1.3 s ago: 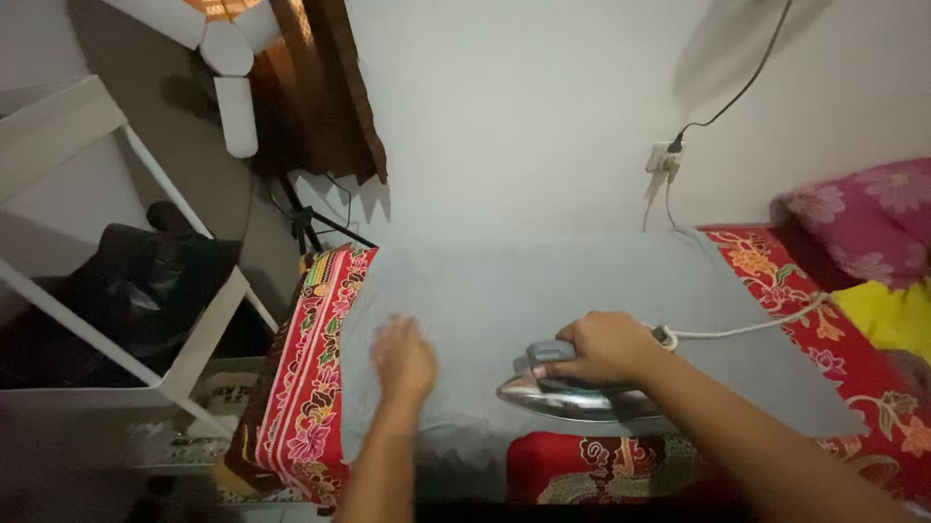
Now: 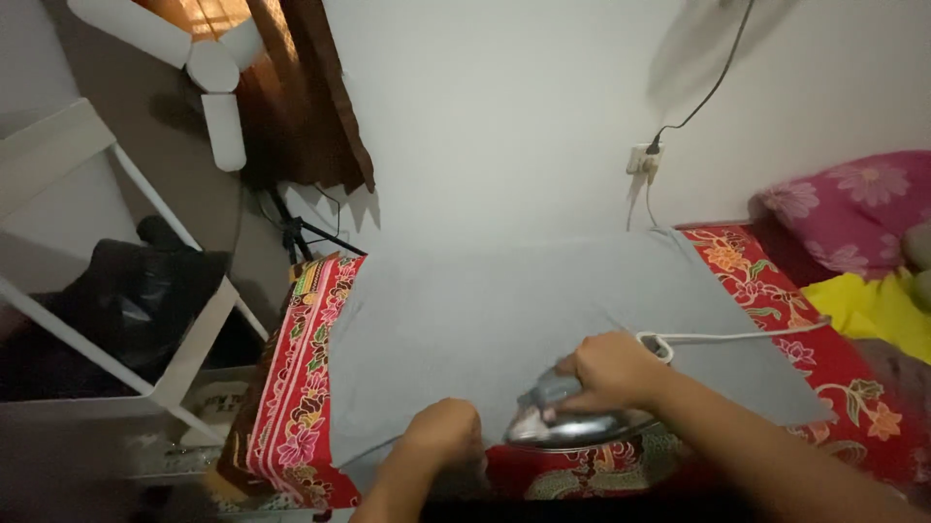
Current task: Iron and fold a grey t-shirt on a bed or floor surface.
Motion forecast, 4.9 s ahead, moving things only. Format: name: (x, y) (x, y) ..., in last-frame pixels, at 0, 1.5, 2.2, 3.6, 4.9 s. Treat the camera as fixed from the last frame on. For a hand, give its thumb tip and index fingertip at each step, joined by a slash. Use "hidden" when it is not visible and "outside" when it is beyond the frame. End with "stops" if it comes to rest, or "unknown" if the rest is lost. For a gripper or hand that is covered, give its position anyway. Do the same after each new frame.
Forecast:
grey and silver clothes iron: (585, 411) (696, 334) (714, 411) (584, 403) (636, 364)
grey t-shirt: (545, 327) (537, 337) (537, 337) (537, 337) (530, 340)
left hand: (470, 456)/(462, 451) (431, 342)/(405, 321) (479, 336)/(446, 314) (365, 366)/(324, 355) (328, 365)/(312, 369)
right hand: (550, 421)/(557, 382) (659, 305)/(687, 302) (685, 403)/(701, 384) (546, 398)/(564, 367) (598, 344)/(631, 341)

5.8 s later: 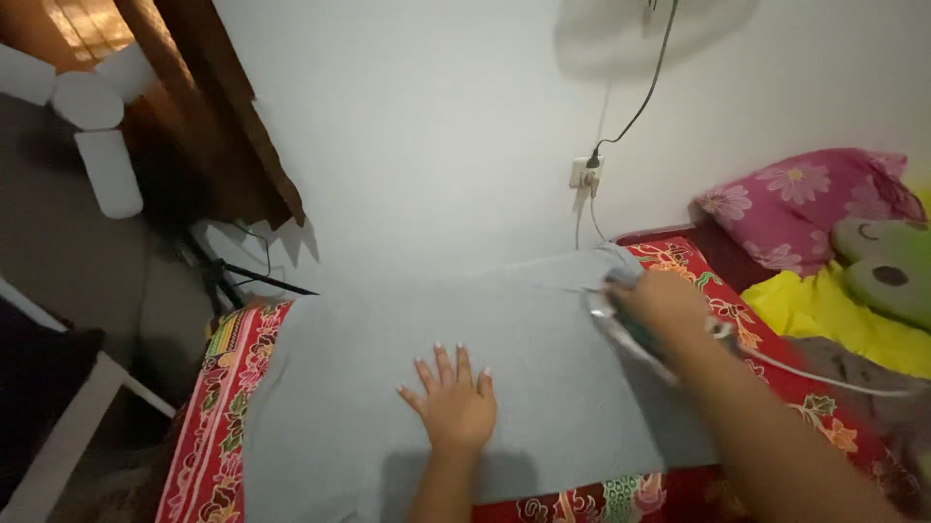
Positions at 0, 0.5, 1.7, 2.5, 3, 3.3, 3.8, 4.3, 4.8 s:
grey and silver clothes iron: (643, 324) (658, 360) (607, 442) (412, 350) (331, 330) (319, 324) (340, 340) (406, 298) (462, 370)
left hand: (484, 370)/(454, 345) (487, 372)/(455, 345) (431, 388)/(417, 360) (327, 399)/(290, 389) (310, 398)/(251, 386) (311, 397)/(250, 387) (296, 407)/(247, 386) (322, 394)/(286, 378) (357, 385)/(328, 368)
right hand: (608, 290)/(638, 303) (613, 347)/(639, 338) (565, 440)/(591, 403) (369, 351)/(396, 321) (280, 333)/(319, 310) (267, 323)/(307, 302) (286, 343)/(323, 315) (365, 273)/(401, 281) (425, 371)/(450, 349)

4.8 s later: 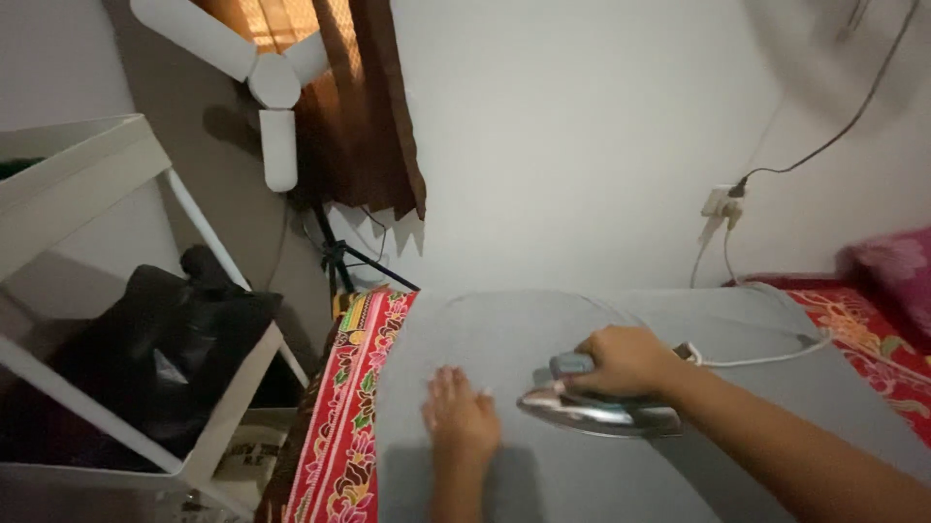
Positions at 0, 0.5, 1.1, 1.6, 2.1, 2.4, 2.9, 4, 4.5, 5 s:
grey and silver clothes iron: (602, 400) (729, 337) (805, 376) (803, 382) (857, 483) (902, 444) (813, 366) (726, 508) (607, 473) (536, 387)
left hand: (481, 392)/(450, 369) (561, 398)/(517, 369) (590, 395)/(557, 362) (556, 395)/(542, 366) (565, 395)/(536, 369) (568, 398)/(538, 371) (573, 402)/(546, 371) (529, 375)/(516, 366) (443, 384)/(438, 369) (417, 443)/(399, 401)
right hand: (564, 393)/(585, 374) (701, 290)/(734, 312) (768, 340)/(803, 351) (776, 349)/(794, 346) (810, 443)/(834, 442) (855, 399)/(905, 415) (776, 331)/(806, 330) (691, 508)/(701, 475) (566, 476)/(581, 439) (490, 370)/(529, 363)

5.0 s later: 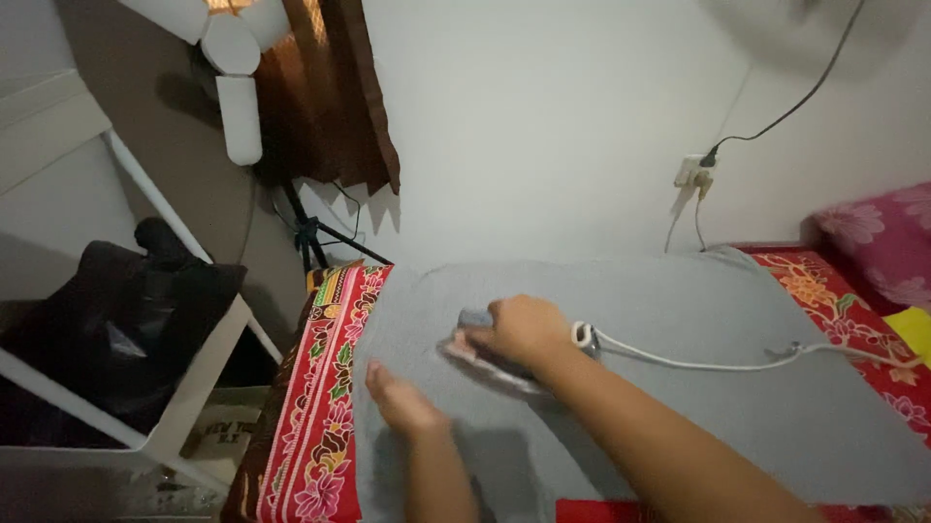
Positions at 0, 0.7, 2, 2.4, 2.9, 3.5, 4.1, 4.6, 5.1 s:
grey and silver clothes iron: (509, 357) (816, 302) outside outside outside outside stops
grey t-shirt: (611, 378) (611, 378) (611, 378) (611, 378) (611, 378) (579, 376) (579, 319) (582, 318) (591, 325)
left hand: (394, 419)/(374, 380) (546, 369)/(513, 341) (662, 386)/(628, 354) (661, 391)/(630, 357) (630, 389)/(607, 355) (385, 460)/(361, 438) (371, 357)/(366, 352) (371, 377)/(349, 375) (358, 339)/(345, 337)
right hand: (461, 342)/(501, 333) (748, 271)/(783, 290) (838, 304)/(882, 323) (879, 231)/(896, 247) (856, 315)/(900, 309) (778, 408)/(807, 414) (798, 334)/(782, 310) (795, 343)/(805, 344) (807, 324)/(816, 328)

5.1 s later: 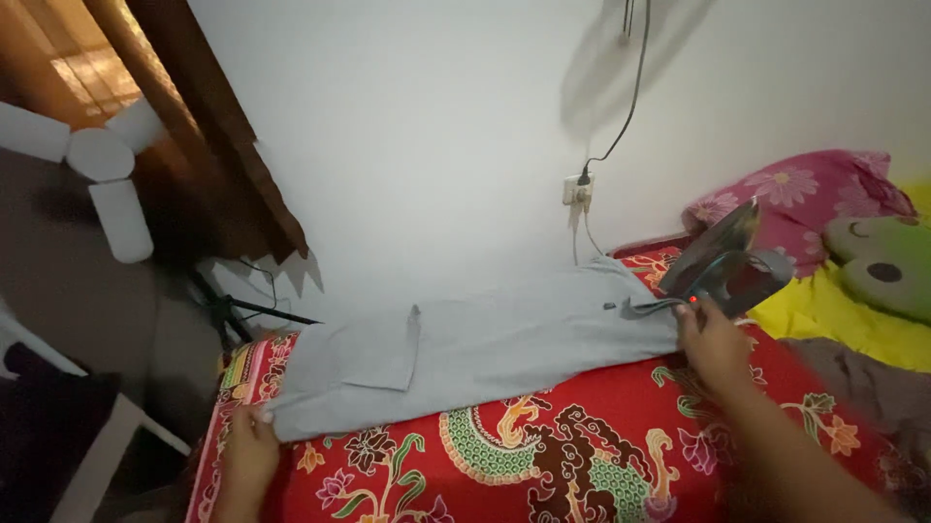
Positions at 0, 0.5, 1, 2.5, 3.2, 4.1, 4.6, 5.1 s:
grey t-shirt: (480, 353) (483, 371) (477, 374) (455, 353) (484, 383) (486, 389) (487, 373) (481, 380)
left hand: (268, 413)/(257, 413) (240, 451)/(227, 457) (273, 465)/(257, 478) (227, 360)/(240, 351) (227, 475)/(241, 450) (328, 468)/(333, 415) (329, 406)/(306, 393) (271, 469)/(259, 475)
right hand: (679, 309)/(692, 310) (706, 337)/(724, 336) (678, 353)/(684, 352) (642, 209)/(617, 219) (714, 322)/(705, 329) (682, 378)/(670, 348) (678, 329)/(694, 318) (691, 348)/(695, 327)

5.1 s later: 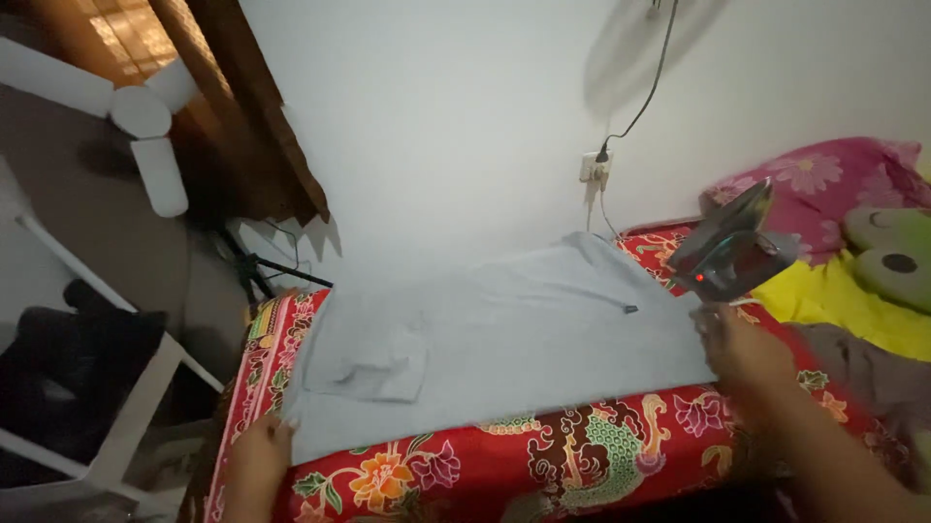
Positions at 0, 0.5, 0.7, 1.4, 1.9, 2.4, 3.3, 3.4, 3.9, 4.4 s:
grey t-shirt: (495, 349) (498, 373) (499, 378) (495, 354) (501, 362) (496, 358) (495, 358) (496, 359) (502, 361) (494, 357)
left hand: (291, 422)/(279, 428) (279, 469)/(264, 464) (287, 474)/(276, 472) (343, 326)/(320, 331) (353, 322)/(333, 326) (332, 324)/(324, 322) (335, 321)/(331, 321) (336, 323)/(332, 327) (340, 322)/(338, 329) (329, 311)/(328, 313)
right hand: (702, 327)/(708, 308) (712, 366)/(714, 342) (715, 373)/(707, 356) (604, 261)/(610, 257) (618, 270)/(627, 266) (640, 232)/(644, 234) (604, 255)/(603, 240) (606, 252)/(607, 253) (615, 258)/(617, 256) (624, 244)/(633, 241)

